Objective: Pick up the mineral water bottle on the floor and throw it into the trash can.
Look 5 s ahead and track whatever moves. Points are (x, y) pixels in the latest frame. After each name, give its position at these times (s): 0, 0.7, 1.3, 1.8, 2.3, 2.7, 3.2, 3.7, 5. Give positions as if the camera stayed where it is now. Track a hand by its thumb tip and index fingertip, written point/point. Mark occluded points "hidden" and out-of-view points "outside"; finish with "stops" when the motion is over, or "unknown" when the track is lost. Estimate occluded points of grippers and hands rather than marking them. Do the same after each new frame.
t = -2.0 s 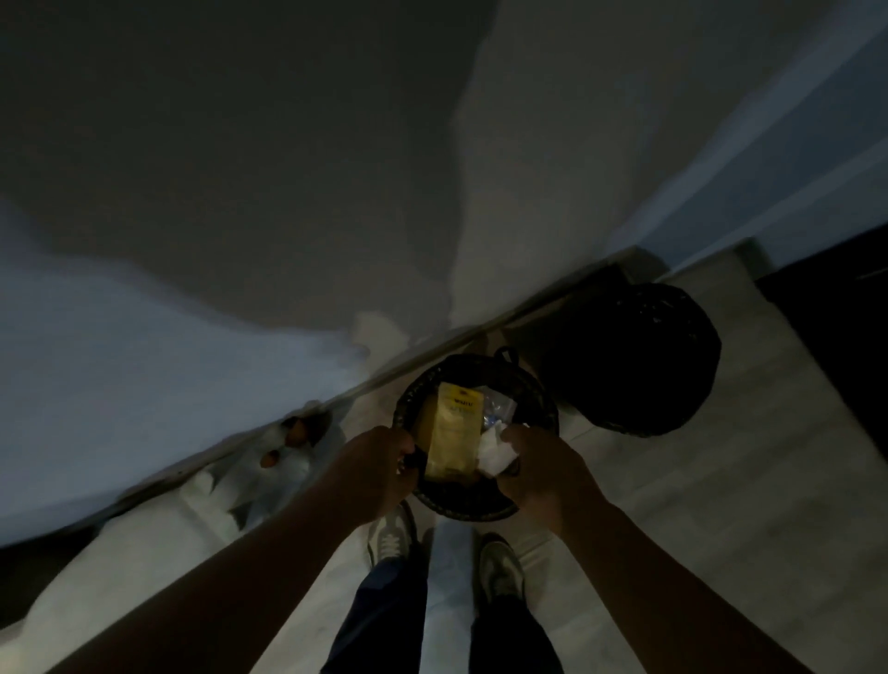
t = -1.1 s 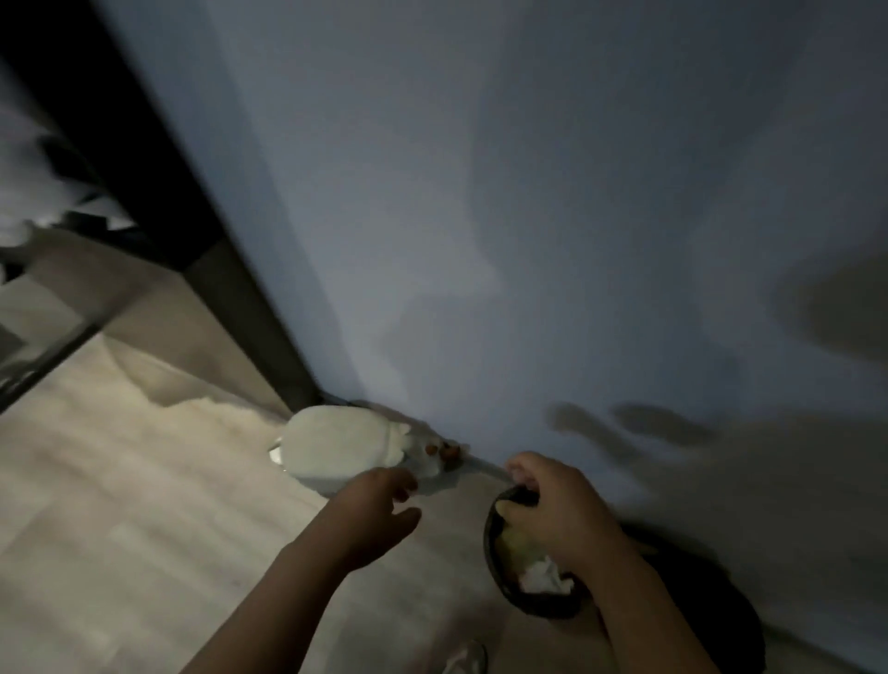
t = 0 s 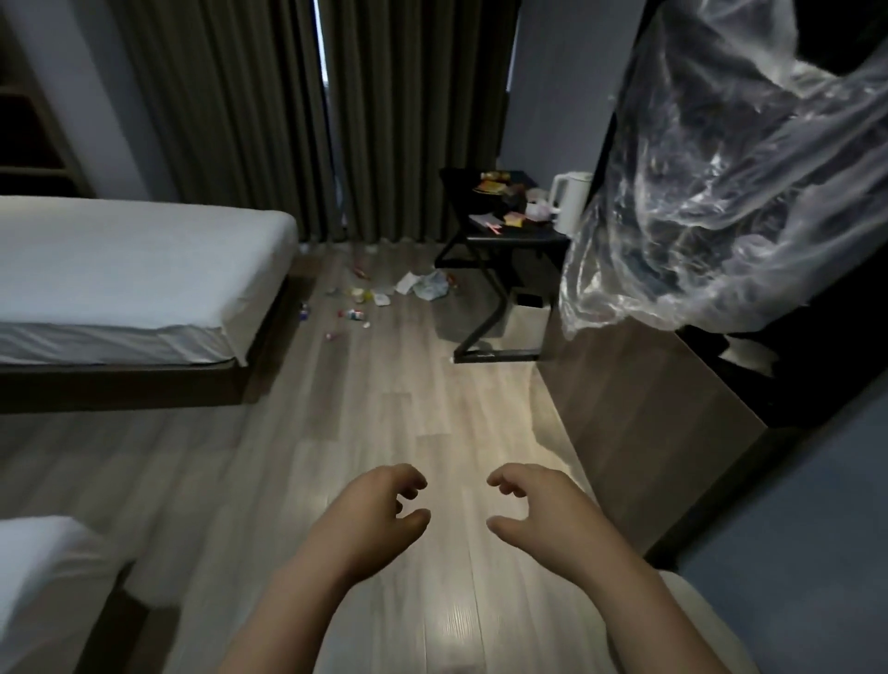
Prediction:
left hand: (430, 505)/(431, 477) (378, 311)/(377, 304) (328, 237)/(329, 234) (332, 205)/(332, 205) (334, 203)/(333, 204) (323, 194)/(323, 196) (326, 199)/(324, 202) (327, 236)/(324, 238) (315, 309)/(312, 306)
right hand: (488, 515)/(481, 474) (422, 311)/(416, 297) (369, 240)/(369, 233) (369, 207)/(369, 204) (365, 202)/(366, 201) (351, 198)/(352, 198) (353, 201)/(353, 201) (350, 236)/(351, 235) (346, 317)/(346, 310)

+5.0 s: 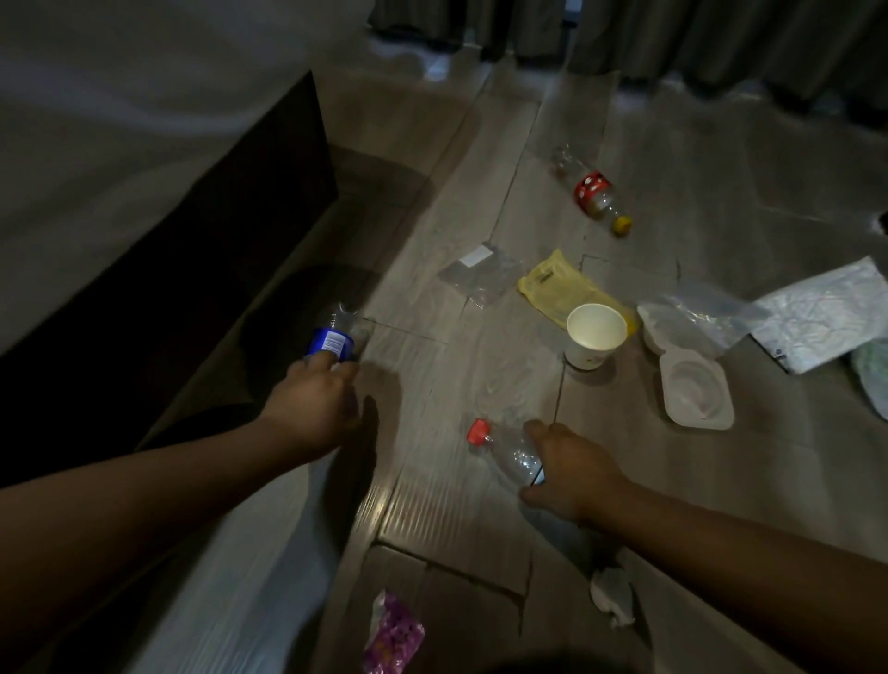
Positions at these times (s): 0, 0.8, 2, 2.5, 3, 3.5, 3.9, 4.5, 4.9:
blue-label plastic bottle: (332, 342) (344, 374) outside hidden hidden hidden hidden hidden hidden
left hand: (365, 406)/(359, 369) (364, 393)/(318, 343) unknown

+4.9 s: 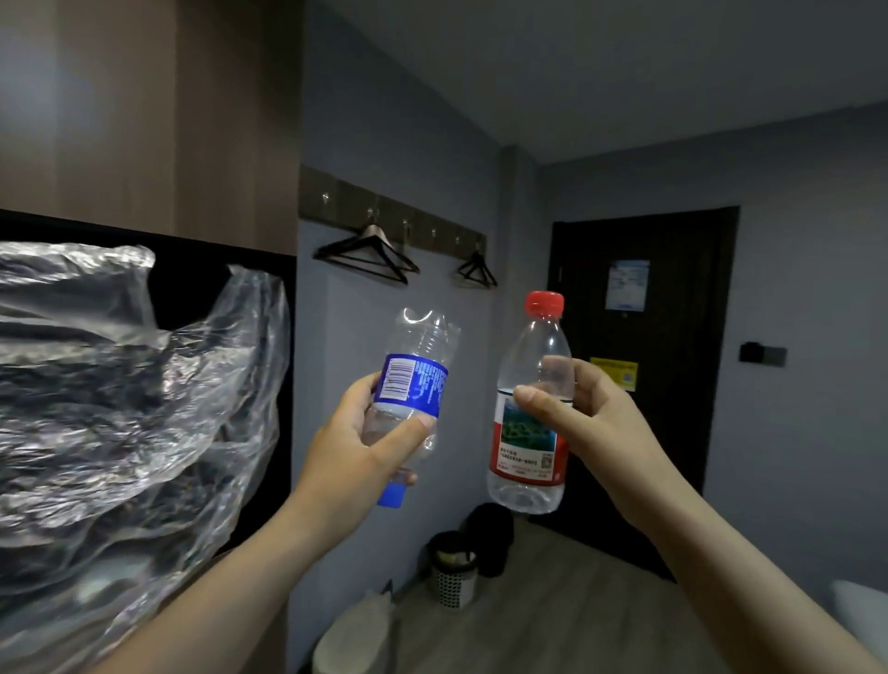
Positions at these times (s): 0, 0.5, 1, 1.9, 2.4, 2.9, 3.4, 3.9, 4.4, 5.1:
blue-label plastic bottle: (411, 393) (408, 394) (463, 394) (473, 409) (481, 423) (473, 439) (461, 457) (468, 469) (468, 469) (465, 555)
red-capped water bottle: (533, 411) (475, 400) (517, 396) (515, 410) (520, 418) (511, 432) (495, 444) (496, 459) (485, 469) (491, 520)
left hand: (427, 422)/(412, 381) (414, 407)/(409, 386) (469, 401)/(463, 392) (477, 413)/(472, 415) (486, 425)/(475, 428) (475, 445)/(467, 449) (465, 463)/(454, 468) (467, 476)/(458, 479) (462, 485)/(456, 488) (470, 563)/(461, 568)
right hand: (524, 396)/(538, 353) (468, 393)/(487, 369) (511, 392)/(524, 378) (512, 410)/(521, 403) (517, 419)/(522, 411) (507, 430)/(510, 428) (493, 445)/(497, 441) (492, 460)/(495, 457) (483, 469)/(482, 465) (490, 524)/(491, 518)

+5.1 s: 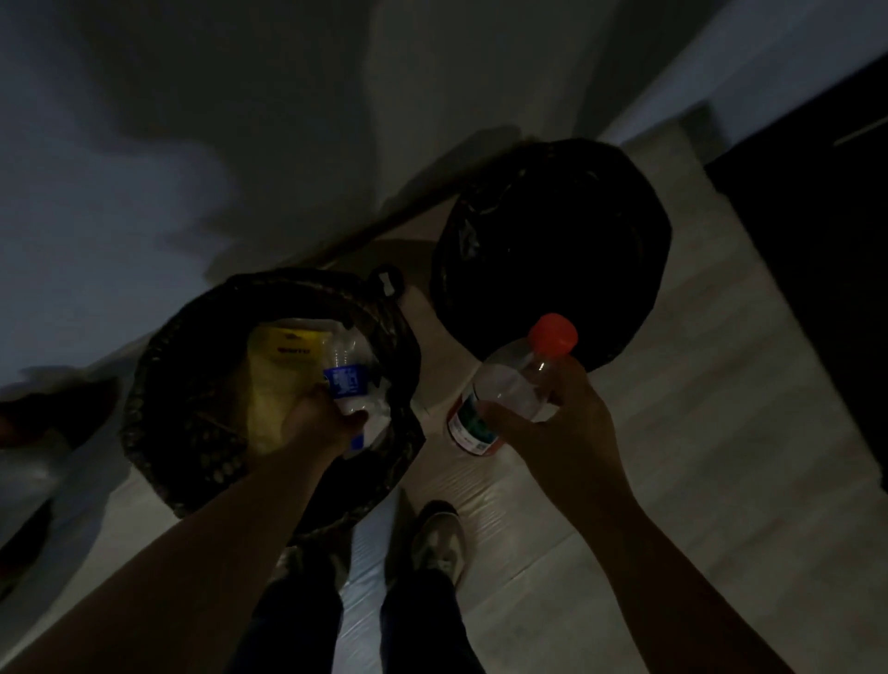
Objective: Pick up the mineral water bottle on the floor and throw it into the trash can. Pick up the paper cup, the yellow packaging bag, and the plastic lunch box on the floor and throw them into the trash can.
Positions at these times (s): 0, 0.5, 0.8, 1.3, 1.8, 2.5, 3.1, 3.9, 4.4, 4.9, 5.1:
blue-label plastic bottle: (348, 385) (322, 385) (415, 320) (598, 249) hidden hidden hidden hidden hidden hidden hidden
red-capped water bottle: (505, 393) (536, 393) (658, 403) (741, 360) (579, 239) hidden hidden hidden hidden hidden hidden
left hand: (366, 408)/(334, 394) (338, 426)/(289, 403) (423, 386)/(379, 343) (552, 294)/(513, 266) (468, 335)/(448, 318) unknown
right hand: (486, 412)/(517, 371) (509, 407)/(553, 368) (621, 416)/(677, 367) (708, 364)/(763, 322) (639, 278)/(673, 253) unknown

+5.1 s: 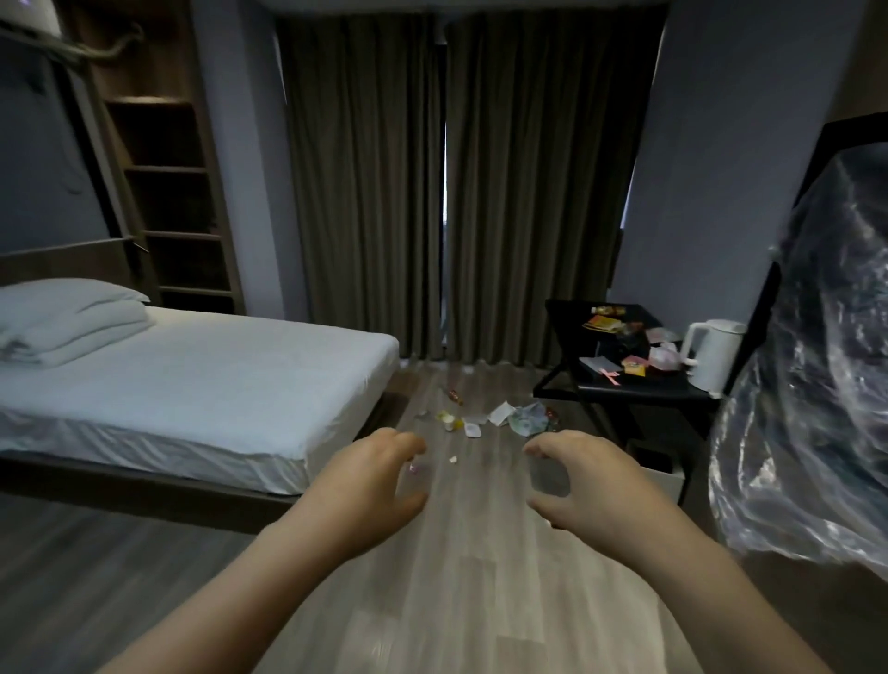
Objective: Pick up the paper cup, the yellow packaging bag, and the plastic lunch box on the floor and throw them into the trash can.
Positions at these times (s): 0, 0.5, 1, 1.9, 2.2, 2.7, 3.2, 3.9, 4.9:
left hand: (437, 482)/(437, 445) (412, 391)/(412, 375) (404, 352)/(406, 346) (436, 330)/(435, 326) (433, 323)/(433, 321) (448, 319)/(447, 318) (454, 341)/(451, 341) (428, 431)/(425, 430) (424, 464)/(425, 460)
right hand: (524, 492)/(516, 443) (470, 395)/(466, 374) (454, 358)/(454, 347) (473, 332)/(471, 328) (466, 324)/(466, 323) (477, 321)/(476, 320) (480, 334)/(477, 334) (453, 415)/(450, 415) (456, 455)/(449, 454)

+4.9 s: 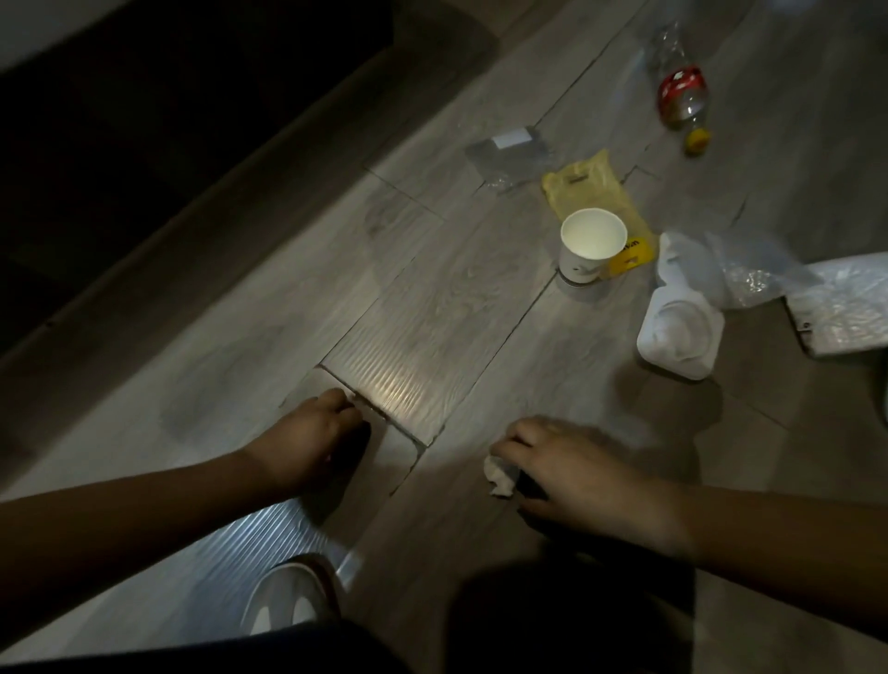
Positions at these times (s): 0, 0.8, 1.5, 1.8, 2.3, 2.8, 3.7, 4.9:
pink candy wrapper: (352, 400) (358, 413) (546, 291) (601, 216) hidden hidden (604, 237) hidden
small crumpled white tissue: (499, 475) (516, 475) (672, 337) (673, 338) (678, 331) (665, 334) (667, 341) (661, 345)
white paper cup: (591, 245) (591, 245) (591, 245) (591, 245) (593, 243) (572, 232) (587, 273) (572, 251)
white plastic lunch box: (683, 308) (683, 308) (683, 308) (683, 308) (678, 300) (665, 302) (671, 315) (666, 312)
clear plastic bag: (756, 270) (756, 270) (756, 270) (756, 270) (756, 270) (756, 270) (715, 274) (714, 274)
yellow packaging bag: (594, 199) (594, 199) (594, 199) (594, 199) (594, 199) (594, 199) (594, 199) (623, 198)
left hand: (350, 446)/(376, 412) (357, 448)/(378, 423) (535, 327)/(556, 309) (596, 262)/(607, 224) (605, 255)/(588, 242) (586, 250)/(576, 241) (622, 247)/(612, 212) (611, 203)/(602, 199)
right hand: (514, 496)/(489, 452) (500, 479)/(510, 462) (661, 343)/(670, 326) (666, 339)/(673, 320) (660, 337)/(691, 294) (628, 362)/(686, 268) (633, 349)/(685, 296) (635, 341)/(681, 298)

